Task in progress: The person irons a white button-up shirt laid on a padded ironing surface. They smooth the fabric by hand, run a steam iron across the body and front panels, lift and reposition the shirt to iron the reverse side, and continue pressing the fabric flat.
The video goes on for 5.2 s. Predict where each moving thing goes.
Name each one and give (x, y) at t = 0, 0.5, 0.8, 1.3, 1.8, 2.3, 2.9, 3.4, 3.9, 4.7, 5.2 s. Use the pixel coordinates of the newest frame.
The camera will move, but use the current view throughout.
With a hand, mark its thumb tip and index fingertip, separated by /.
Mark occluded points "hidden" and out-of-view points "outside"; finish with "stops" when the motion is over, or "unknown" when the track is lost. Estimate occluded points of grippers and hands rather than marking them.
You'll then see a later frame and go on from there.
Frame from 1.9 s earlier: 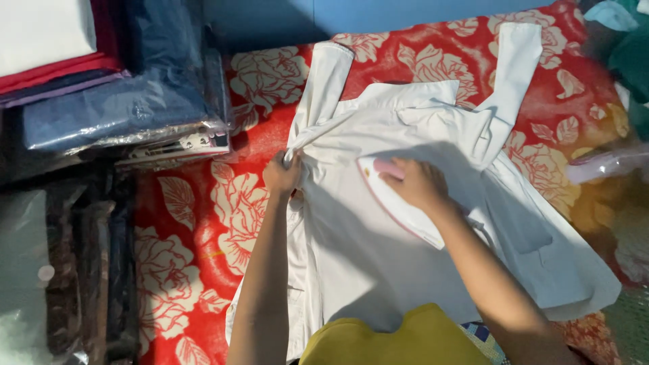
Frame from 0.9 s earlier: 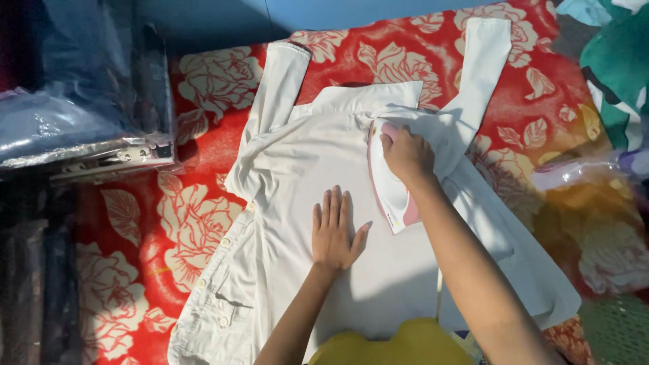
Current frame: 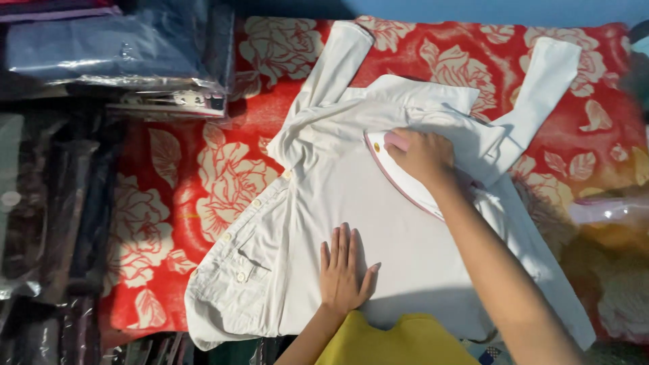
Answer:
white and pink iron: (418, 174) (399, 191) (394, 181) (389, 204) (376, 209) (438, 273) (435, 235) (410, 178) (410, 180) (413, 229) (418, 263)
left hand: (376, 264)/(354, 229) (373, 265)/(348, 231) (371, 265)/(346, 231) (326, 266)/(297, 236) (306, 268)/(289, 239) (309, 269)/(291, 240) (317, 262)/(291, 237) (322, 262)/(297, 237) (321, 261)/(297, 236) (305, 255)/(286, 230) (301, 250)/(283, 230)
right hand: (387, 149)/(393, 138) (369, 192)/(365, 172) (362, 163)/(366, 147) (359, 197)/(361, 181) (338, 185)/(350, 172) (417, 233)/(433, 222) (418, 190)/(433, 194) (372, 161)/(383, 153) (369, 162)/(377, 155) (382, 191)/(403, 184) (382, 228)/(401, 221)

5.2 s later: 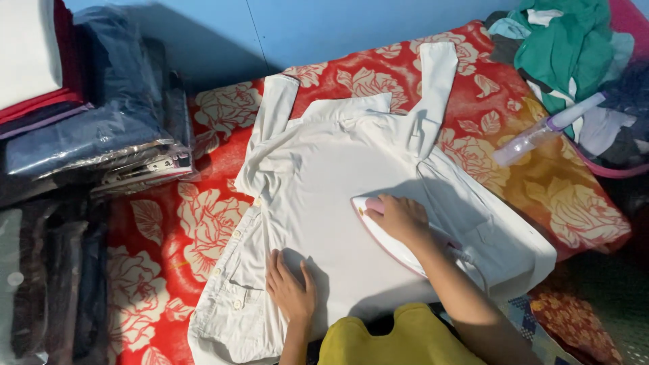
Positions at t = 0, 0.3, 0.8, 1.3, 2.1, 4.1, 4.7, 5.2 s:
white button-up shirt: (355, 218) (355, 218) (362, 217) (387, 215) (402, 208) (398, 112) (379, 93) (360, 74)
white and pink iron: (401, 233) (391, 266) (542, 212) (556, 179) stops
left hand: (301, 264)/(280, 252) (290, 262)/(277, 251) (287, 259)/(282, 245) (353, 250)/(342, 238) (339, 266)/(342, 254) (146, 25)/(158, 41) unknown
right hand: (362, 218)/(378, 209) (353, 260)/(355, 243) (507, 186)/(516, 170) (502, 201)/(511, 180) (407, 304)/(411, 265) (537, 0)/(520, 5) unknown

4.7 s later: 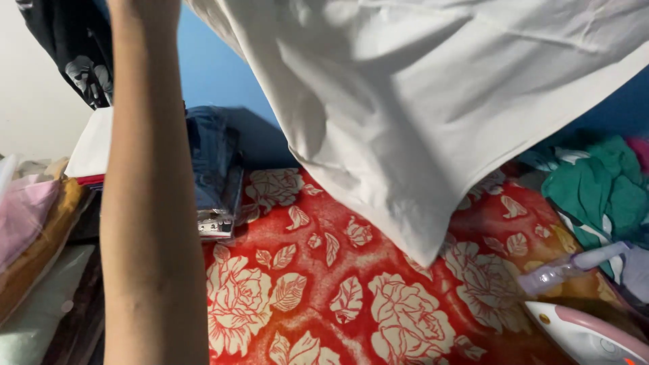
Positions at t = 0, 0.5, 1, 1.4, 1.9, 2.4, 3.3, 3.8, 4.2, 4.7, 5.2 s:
white button-up shirt: (382, 215) (363, 200) (346, 221) (342, 236) (343, 229) (346, 234) stops
clear purple spray bottle: (580, 266) (580, 266) (580, 266) (580, 266) (580, 266) (580, 266) (587, 253) (343, 325) (313, 342) outside outside

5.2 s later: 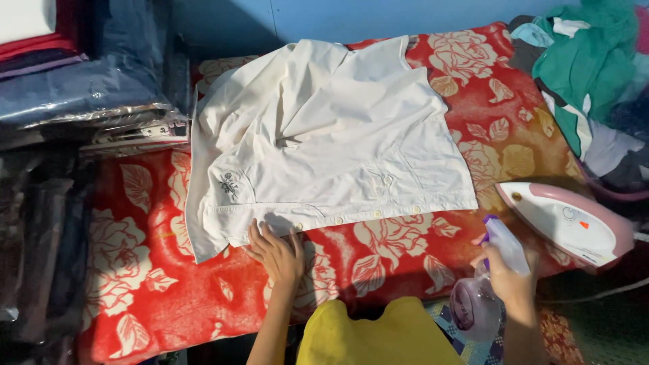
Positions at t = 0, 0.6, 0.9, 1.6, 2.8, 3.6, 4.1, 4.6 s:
white and pink iron: (566, 221) (566, 221) (566, 221) (566, 221) (490, 199) (485, 213) (465, 212) (459, 219)
clear purple spray bottle: (489, 282) (511, 267) (557, 155) (559, 115) stops
left hand: (292, 230)/(265, 221) (305, 231)/(277, 222) (369, 235)/(339, 211) (350, 233)/(340, 203) (390, 227)/(384, 195) (390, 226)/(383, 196) (387, 224)/(383, 195) (376, 230)/(372, 195)
right hand: (485, 243)/(474, 244) (500, 233)/(491, 226) (562, 130)/(580, 121) (467, 222)/(457, 207) (464, 206)/(466, 194) (455, 189)/(461, 181) (444, 186)/(439, 170) (440, 190)/(439, 175)

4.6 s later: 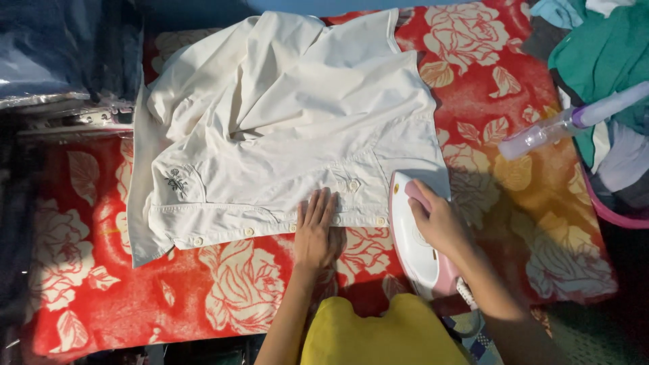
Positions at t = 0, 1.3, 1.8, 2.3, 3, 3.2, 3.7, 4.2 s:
white and pink iron: (424, 235) (462, 208) (445, 179) (428, 167) (446, 160) (438, 167) (424, 156) (430, 162)
left hand: (338, 232)/(336, 195) (412, 148)/(417, 130) (393, 134)/(393, 116) (359, 171)/(346, 146) stops
right hand: (410, 197)/(414, 178) (437, 196)/(434, 182) (423, 165)/(429, 148) (403, 149)/(405, 135) (426, 136)/(430, 126) (412, 152)/(411, 137) (394, 149)/(395, 130) (401, 142)/(406, 128)

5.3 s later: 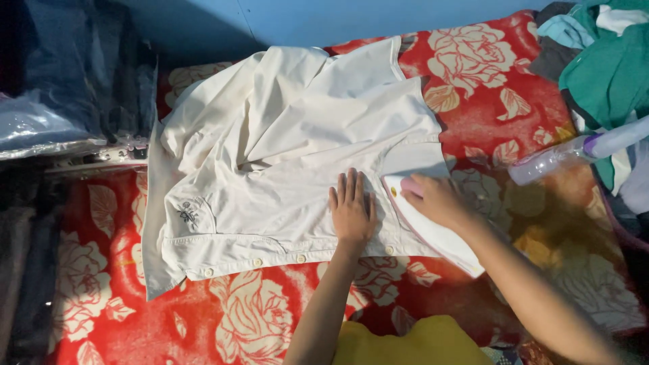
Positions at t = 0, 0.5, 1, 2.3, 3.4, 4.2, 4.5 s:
white and pink iron: (436, 223) (432, 228) (441, 238) (443, 200) (434, 199) (445, 204) (443, 203)
left hand: (373, 197)/(360, 173) (373, 197)/(361, 172) (372, 197)/(360, 172) (370, 197)/(357, 171) (370, 197)/(357, 172) (340, 206)/(333, 180) (328, 233)/(315, 207)
right hand: (404, 193)/(415, 180) (404, 194)/(414, 191) (406, 208)/(414, 193) (418, 164)/(427, 160) (401, 172)/(411, 162) (424, 167)/(436, 158) (414, 175)/(422, 157)

